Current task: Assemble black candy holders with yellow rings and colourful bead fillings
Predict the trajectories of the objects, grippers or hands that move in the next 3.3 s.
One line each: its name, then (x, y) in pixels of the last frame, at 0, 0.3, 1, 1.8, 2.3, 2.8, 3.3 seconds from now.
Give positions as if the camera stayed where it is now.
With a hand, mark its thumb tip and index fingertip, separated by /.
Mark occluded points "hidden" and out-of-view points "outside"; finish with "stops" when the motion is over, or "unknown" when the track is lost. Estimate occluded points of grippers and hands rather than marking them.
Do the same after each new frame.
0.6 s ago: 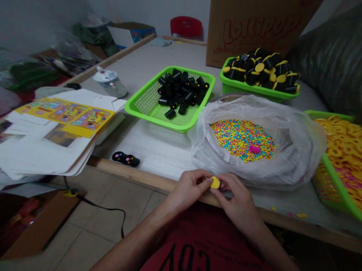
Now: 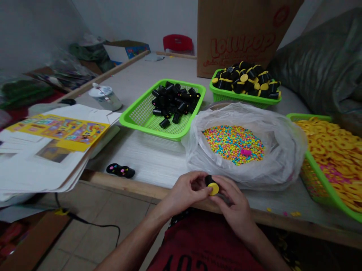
yellow ring cap: (213, 189) (217, 191) (216, 189) (219, 198) (218, 202) (219, 175) (216, 173)
black candy holder: (210, 181) (217, 181) (218, 179) (222, 186) (223, 191) (224, 163) (218, 162)
left hand: (214, 191)/(212, 181) (217, 197)/(216, 177) (217, 195)/(219, 175) (219, 206)/(222, 173) (222, 210)/(225, 180) unknown
right hand: (213, 198)/(213, 179) (214, 196)/(218, 177) (219, 194)/(222, 173) (228, 198)/(226, 177) (230, 205)/(227, 182) (229, 178)/(227, 158) (227, 179)/(223, 158)

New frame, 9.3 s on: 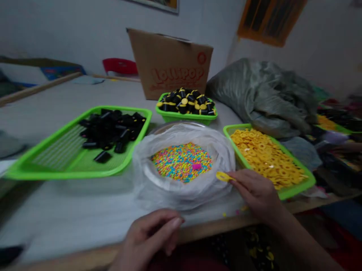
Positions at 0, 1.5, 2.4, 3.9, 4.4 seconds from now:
black candy holder: hidden (163, 229) hidden (167, 220) (165, 223)
yellow ring cap: (223, 177) (174, 254) (168, 223) (165, 231) (163, 235)
right hand: (234, 182)/(225, 177) (179, 261)/(176, 249) (170, 233)/(170, 219) (169, 239)/(170, 211) (168, 241)/(169, 215)

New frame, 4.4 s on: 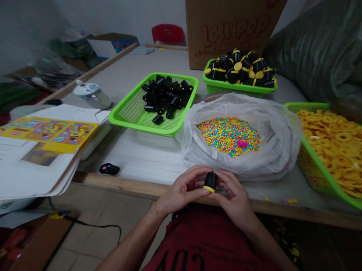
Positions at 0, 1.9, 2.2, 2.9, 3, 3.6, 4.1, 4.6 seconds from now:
black candy holder: (109, 169) (109, 169) (109, 169) (215, 181) (221, 180) (223, 183) stops
yellow ring cap: hidden hidden hidden hidden hidden (244, 191) (224, 194) (223, 200)

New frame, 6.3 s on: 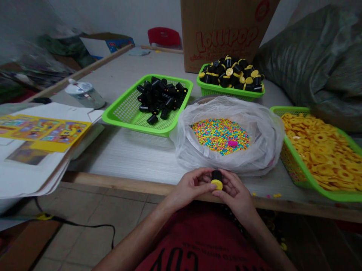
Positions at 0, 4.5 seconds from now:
left hand: (216, 187)/(216, 172) (174, 114)/(173, 105)

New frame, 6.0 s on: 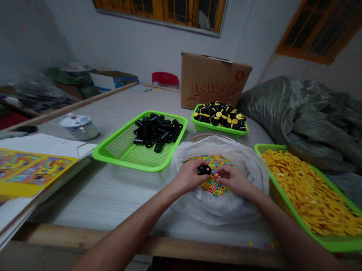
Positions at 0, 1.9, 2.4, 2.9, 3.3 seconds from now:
black candy holder: (204, 171) (151, 190) (151, 190) (151, 190) hidden
small pink scoop: (217, 176) hidden hidden (210, 170) (218, 167)

